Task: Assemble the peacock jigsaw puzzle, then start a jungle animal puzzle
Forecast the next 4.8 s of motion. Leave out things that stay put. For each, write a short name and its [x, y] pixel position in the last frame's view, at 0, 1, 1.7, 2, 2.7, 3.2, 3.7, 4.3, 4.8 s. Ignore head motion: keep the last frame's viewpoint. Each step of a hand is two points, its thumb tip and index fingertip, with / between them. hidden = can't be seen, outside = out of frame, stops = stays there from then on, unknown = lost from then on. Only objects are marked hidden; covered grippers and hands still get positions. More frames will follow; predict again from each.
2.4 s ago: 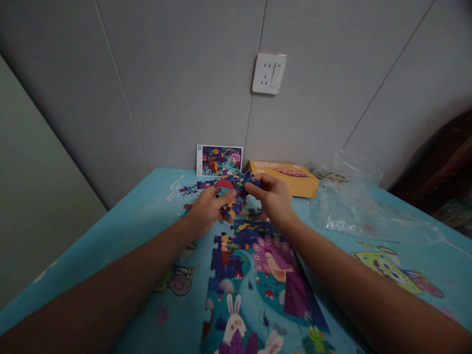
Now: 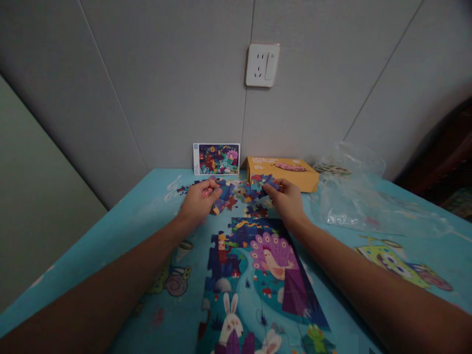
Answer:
dark blue puzzle piece with leaf pattern: [223, 193] [225, 217] [224, 223] [224, 221] [223, 223] [222, 223] [221, 225] [222, 223] [223, 217]
left hand: [223, 190]/[220, 191] [231, 207]/[231, 208] [230, 219]/[229, 216] [228, 222]/[226, 217] [225, 216]/[223, 216] [226, 218]/[223, 216] [226, 218]/[224, 215] outside outside
right hand: [264, 184]/[267, 186] [232, 218]/[237, 225] [230, 227]/[239, 230] [237, 211]/[237, 213] [223, 314]/[208, 252] outside/[189, 283] outside/[188, 281] [219, 328]/[187, 294] [220, 297]/[192, 277]

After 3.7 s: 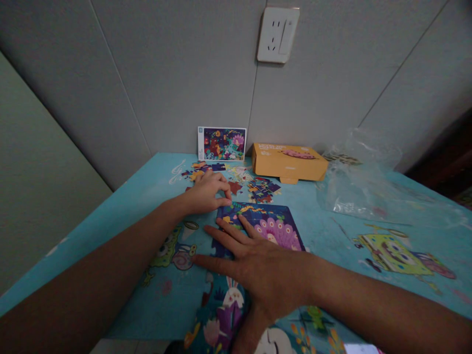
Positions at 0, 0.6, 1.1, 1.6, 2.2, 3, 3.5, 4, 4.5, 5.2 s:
partly assembled peacock and rabbit puzzle: [258, 260] [259, 264] [259, 255] [262, 247] [257, 250] stops
left hand: [230, 203]/[229, 200] outside [310, 349]/[332, 337] [246, 225]/[266, 212] [221, 297]/[221, 273] [225, 310]/[204, 285] [217, 316]/[200, 288] [231, 314]/[222, 294] [236, 325]/[247, 330] [239, 350]/[246, 308]
right hand: outside/[194, 257] [223, 300]/[193, 268] [224, 273]/[197, 254] [243, 327]/[203, 243] [256, 295]/[265, 266] [257, 303]/[267, 271] [257, 304]/[268, 274] [253, 306]/[267, 275] [285, 317]/[293, 283] [287, 326]/[300, 298]

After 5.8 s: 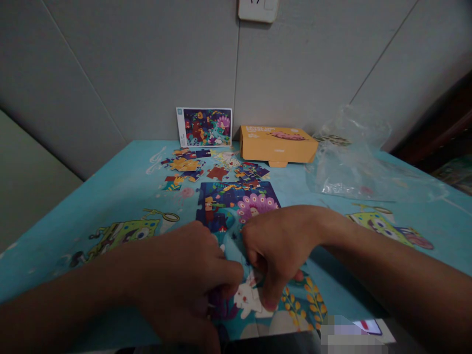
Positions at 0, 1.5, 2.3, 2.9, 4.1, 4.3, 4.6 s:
partly assembled peacock and rabbit puzzle: [240, 239] [240, 239] [240, 239] [240, 239] [241, 235] [242, 232] [242, 220]
left hand: [218, 350]/[216, 299] [213, 180]/[214, 167] [220, 168]/[221, 167] [228, 166]/[231, 176] [200, 158]/[197, 149] [206, 159]/[202, 151] [215, 161]/[207, 151]
right hand: [271, 319]/[287, 287] [234, 187]/[242, 163] [255, 154]/[255, 155] [247, 158]/[250, 157] [220, 344]/[176, 280] [224, 333]/[178, 281] [211, 284]/[196, 250]

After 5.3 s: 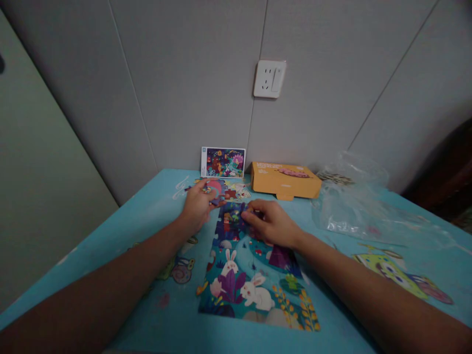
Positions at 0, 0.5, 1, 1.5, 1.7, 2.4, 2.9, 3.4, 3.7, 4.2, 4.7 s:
blue, brown and orange puzzle piece: hidden hidden [228, 199] [230, 199] [230, 202] [231, 204] [207, 190] [207, 188] [208, 186] [214, 229] [202, 238]
navy puzzle piece: hidden hidden [246, 204] [250, 197] [253, 201] [253, 201] [276, 194] [273, 194] [266, 196] stops
left hand: [221, 191]/[219, 180] [222, 192]/[218, 182] [241, 208]/[241, 194] [242, 208]/[238, 198] [242, 208]/[239, 201] [244, 210]/[243, 204] [214, 186]/[211, 184] [210, 182]/[206, 183] [209, 180]/[202, 178] [220, 224]/[210, 225] [211, 237]/[191, 236]
right hand: [241, 217]/[249, 227] [224, 261]/[234, 266] [247, 198]/[251, 208] [253, 194]/[257, 205] [244, 204]/[248, 202] [245, 202]/[250, 203] [275, 197]/[275, 199] [270, 196]/[272, 197] [263, 198]/[264, 200] stops

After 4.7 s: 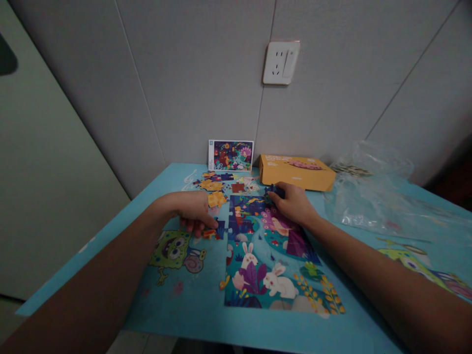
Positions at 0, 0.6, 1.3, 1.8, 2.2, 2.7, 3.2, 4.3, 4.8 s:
partly assembled peacock and rabbit puzzle: [270, 241] [270, 241] [270, 241] [270, 241] [270, 241] [270, 241] [273, 241] [281, 244] [281, 244]
purple puzzle piece with red patch: hidden hidden hidden hidden [251, 205] [224, 177] [202, 164] [247, 199] [247, 199]
blue, brown and orange puzzle piece: [213, 230] [215, 230] [220, 230] [219, 232] [219, 231] [219, 231] [221, 230] [227, 232] [227, 232]
left hand: [221, 229]/[201, 227] [211, 244]/[213, 219] [219, 242]/[219, 218] [227, 234]/[222, 230] [250, 206]/[242, 209] [228, 173]/[222, 179] [206, 170]/[203, 169] [245, 200]/[245, 190] [249, 204]/[243, 205]
right hand: [270, 193]/[271, 195] [268, 196]/[268, 190] [267, 197]/[268, 191] [267, 196]/[268, 190] [246, 212]/[246, 190] [238, 260]/[226, 239] [239, 272]/[231, 247] [251, 199]/[263, 212] [252, 198]/[261, 208]

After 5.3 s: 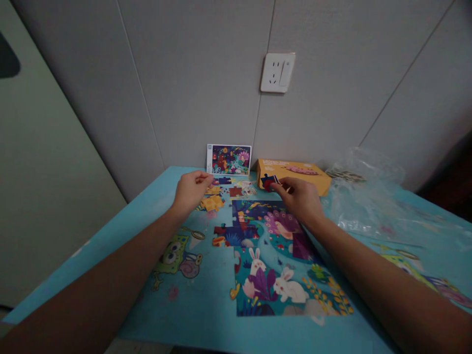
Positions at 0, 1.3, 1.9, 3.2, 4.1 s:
purple puzzle piece with red patch: [270, 183] [270, 193] [265, 192] hidden hidden
dark puzzle piece with yellow flower: hidden hidden [277, 185] [266, 187] [253, 189]
left hand: [214, 179]/[215, 181] [232, 206]/[236, 206] [222, 205]/[208, 194] [237, 193]/[233, 207] [231, 195]/[225, 206]
right hand: [271, 185]/[274, 190] [274, 190]/[270, 183] [279, 193]/[274, 181] [265, 189]/[279, 210] [258, 195]/[267, 208]

